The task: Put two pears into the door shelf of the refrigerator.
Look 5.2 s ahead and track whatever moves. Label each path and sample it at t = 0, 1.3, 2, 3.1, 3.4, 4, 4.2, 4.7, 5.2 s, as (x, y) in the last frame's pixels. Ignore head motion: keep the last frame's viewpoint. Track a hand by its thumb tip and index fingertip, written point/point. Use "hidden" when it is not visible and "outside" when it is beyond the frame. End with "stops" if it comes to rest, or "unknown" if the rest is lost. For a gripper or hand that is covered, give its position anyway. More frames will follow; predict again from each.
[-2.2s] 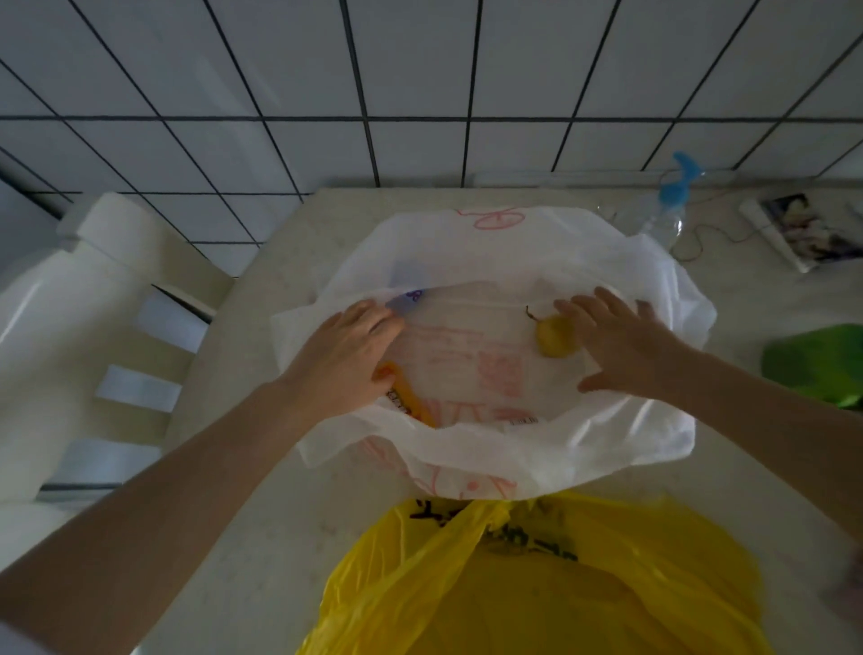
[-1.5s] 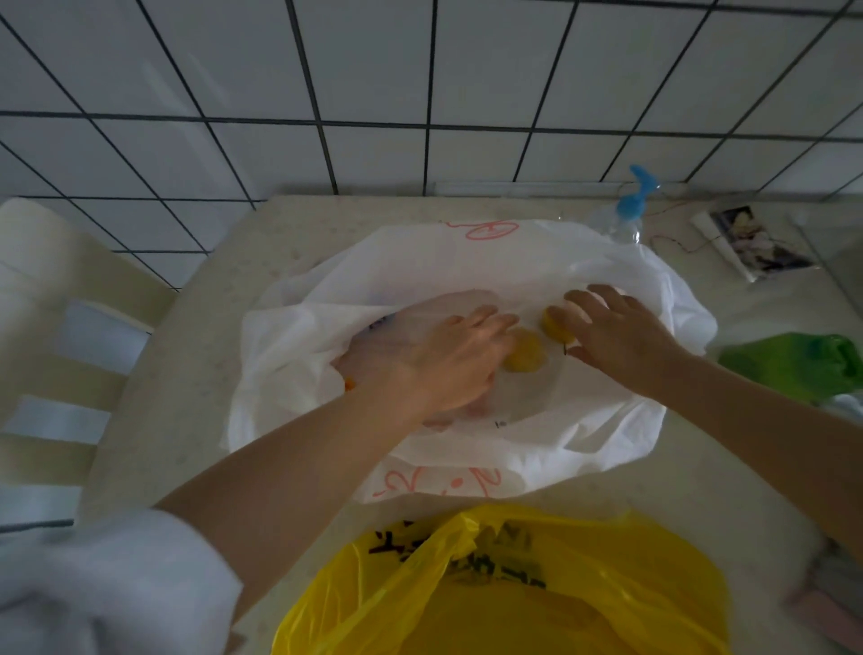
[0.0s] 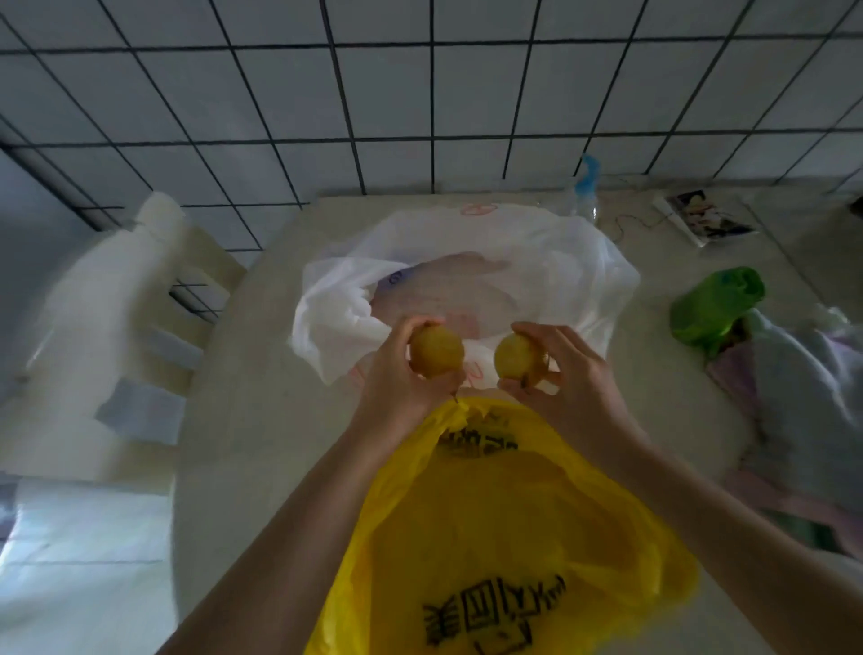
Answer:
yellow pear: (436, 351) hidden hidden hidden hidden outside outside outside hidden
yellow pear: (520, 358) outside hidden hidden outside outside outside stops
right hand: (499, 385)/(512, 329) outside unknown

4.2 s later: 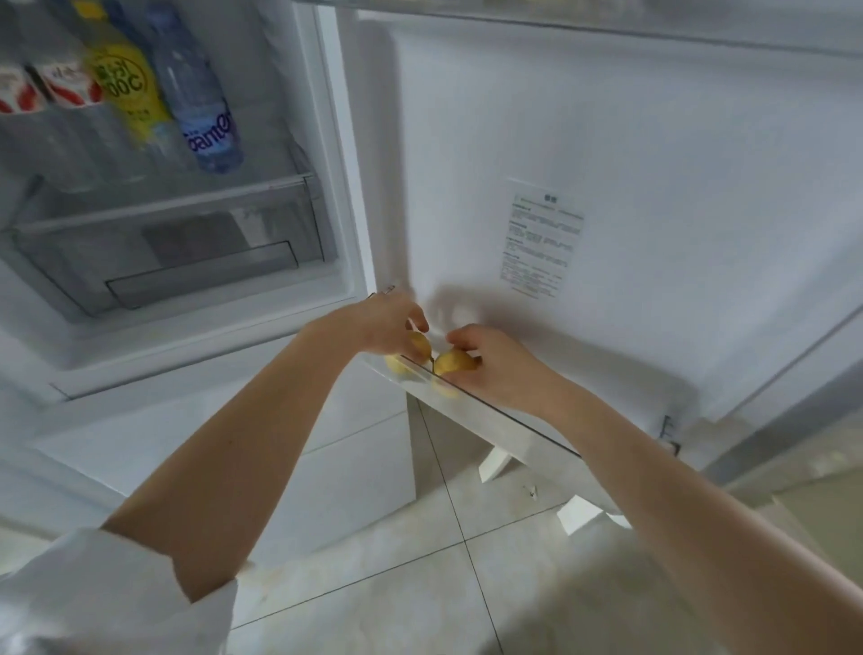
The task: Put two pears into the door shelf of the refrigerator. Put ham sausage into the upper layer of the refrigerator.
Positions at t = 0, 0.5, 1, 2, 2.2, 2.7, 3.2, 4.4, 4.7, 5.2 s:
yellow pear: (410, 351) (470, 385) (582, 447) hidden hidden hidden hidden hidden hidden hidden
white plastic bag: (741, 247) (741, 247) (741, 247) (741, 247) (741, 247) (741, 247) (741, 247) (646, 227) (645, 220) (640, 222)
left hand: (430, 357)/(428, 328) (459, 335)/(469, 317) (808, 635)/(837, 623) outside outside (797, 326)/(796, 324) (737, 261)/(729, 250) (611, 262)/(581, 231) (596, 265)/(569, 219) (593, 265)/(578, 228)
right hand: (436, 373)/(444, 338) (494, 377)/(488, 349) outside outside outside (854, 324)/(845, 311) (785, 238)/(772, 229) (627, 218)/(608, 210) (618, 207)/(601, 193) (605, 214)/(586, 194)

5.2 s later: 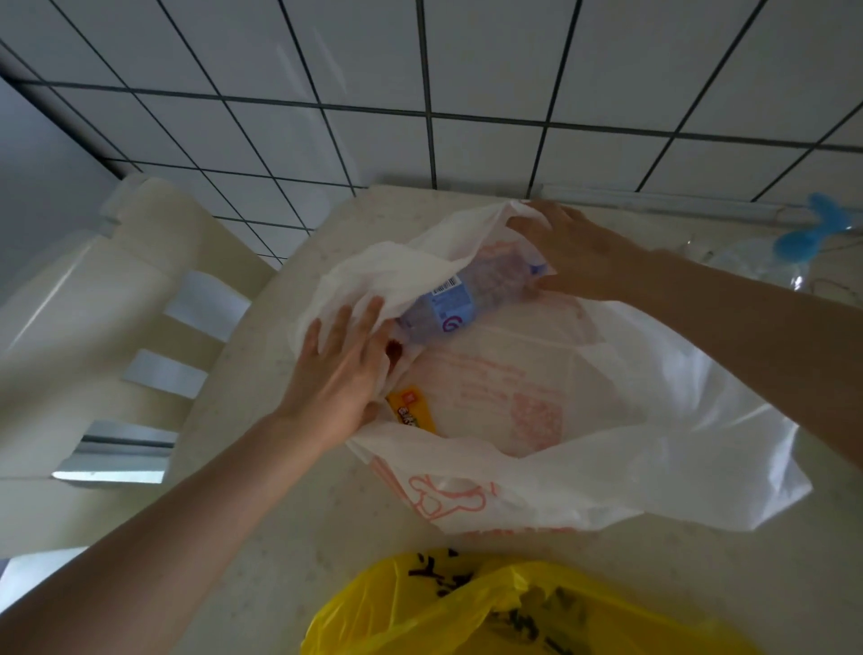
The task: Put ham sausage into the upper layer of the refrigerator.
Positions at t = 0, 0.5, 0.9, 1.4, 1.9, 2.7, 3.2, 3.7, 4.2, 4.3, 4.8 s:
white plastic bag: (533, 375) (525, 382) (538, 393) (521, 391) (509, 385) (490, 370) (503, 398) (510, 397) stops
bunch of ham sausages with yellow snack packet: (410, 411) (410, 411) (410, 411) (410, 411) (410, 411) (410, 411) (410, 411) (388, 404) (401, 391) (405, 389) (412, 390)
bunch of ham sausages with white-backed snack packet: (395, 351) (395, 351) (395, 351) (395, 351) (360, 338) (377, 356) (426, 354) (433, 375) (440, 374) (438, 372) (464, 388)
left hand: (374, 410)/(388, 313) (376, 439)/(342, 318) (355, 522)/(372, 392) (345, 446)/(302, 326) (325, 372)/(283, 315) (320, 361)/(278, 277) (315, 388)/(313, 326) (364, 372)/(346, 361) (399, 338)/(379, 354) (404, 334)/(382, 346) (456, 356)/(414, 344)
right hand: (533, 285)/(513, 218) (532, 362)/(515, 279) (489, 499)/(492, 424) (442, 449)/(428, 393) (397, 395)/(383, 373) (386, 336)/(376, 317) (461, 411)/(430, 400) (455, 369)/(428, 354) (461, 370)/(436, 364) (454, 372)/(429, 366) (463, 368)/(436, 342)

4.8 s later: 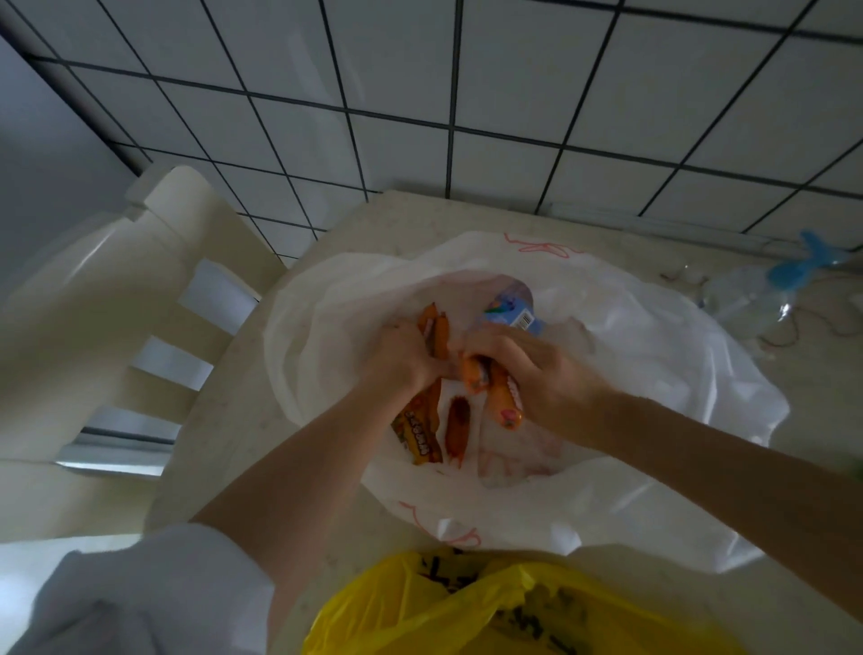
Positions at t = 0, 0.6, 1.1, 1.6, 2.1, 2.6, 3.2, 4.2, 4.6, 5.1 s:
bunch of ham sausages with yellow snack packet: (422, 392) (431, 393) (390, 404) (398, 438) (415, 432) (351, 542) outside hidden hidden hidden
bunch of ham sausages with white-backed snack packet: (491, 389) (505, 393) (470, 401) (473, 420) (481, 413) (569, 509) outside hidden hidden hidden
left hand: (469, 360)/(426, 346) (469, 353)/(443, 334) (419, 399)/(394, 372) (402, 446)/(380, 436) (444, 436)/(409, 431) (392, 513)/(387, 530) outside unknown
right hand: (489, 370)/(462, 344) (490, 404)/(502, 401) (436, 405)/(465, 401) (453, 443)/(481, 419) (461, 431)/(488, 399) (522, 460)/(516, 473) outside unknown

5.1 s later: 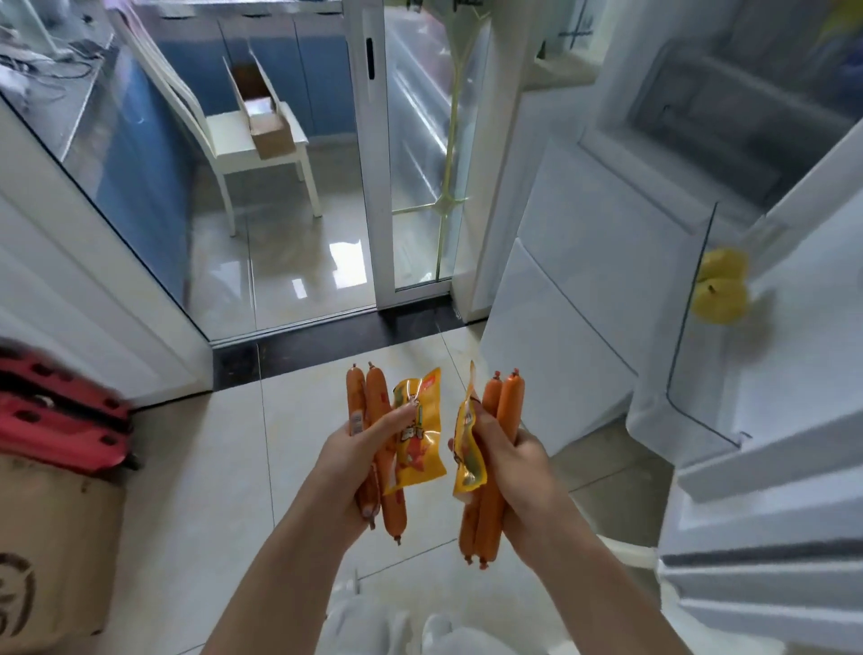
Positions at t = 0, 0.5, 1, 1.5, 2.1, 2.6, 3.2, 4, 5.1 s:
bunch of ham sausages with yellow snack packet: (390, 443) (343, 264) (465, 149) outside outside outside outside outside outside
bunch of ham sausages with white-backed snack packet: (487, 459) (408, 281) (526, 199) (708, 19) outside outside outside outside outside
left hand: (416, 408)/(410, 413) (364, 237)/(364, 251) (489, 129)/(491, 149) outside outside outside outside outside outside
right hand: (475, 402)/(456, 424) (394, 226)/(397, 255) (527, 162)/(514, 174) outside outside outside outside outside outside

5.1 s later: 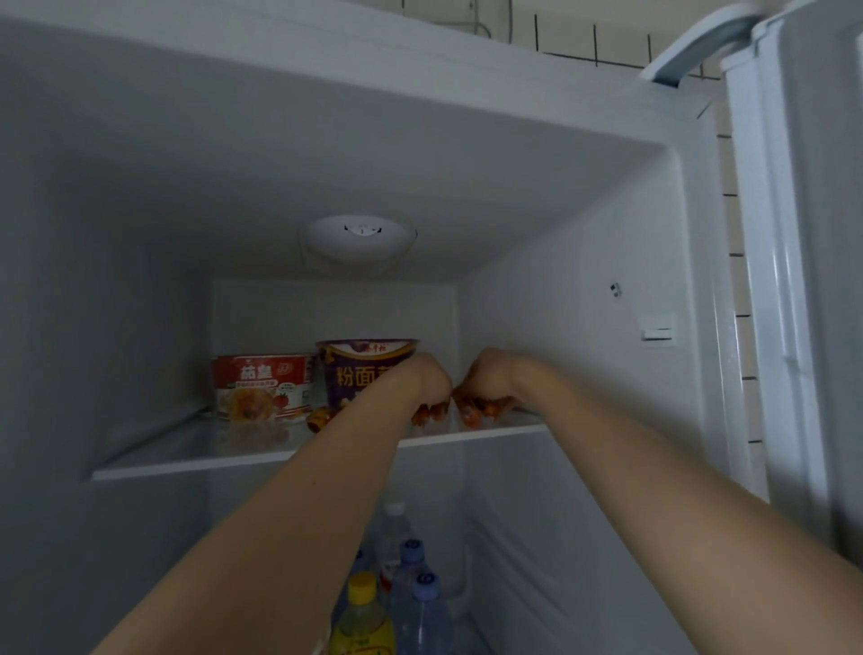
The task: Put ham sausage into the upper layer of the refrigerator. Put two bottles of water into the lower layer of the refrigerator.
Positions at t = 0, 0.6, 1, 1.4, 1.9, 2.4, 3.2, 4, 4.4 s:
left hand: (440, 401)/(436, 417) (435, 364)/(432, 364) (503, 563)/(505, 505) unknown
right hand: (447, 403)/(468, 420) (489, 374)/(499, 391) (587, 556)/(571, 510) unknown

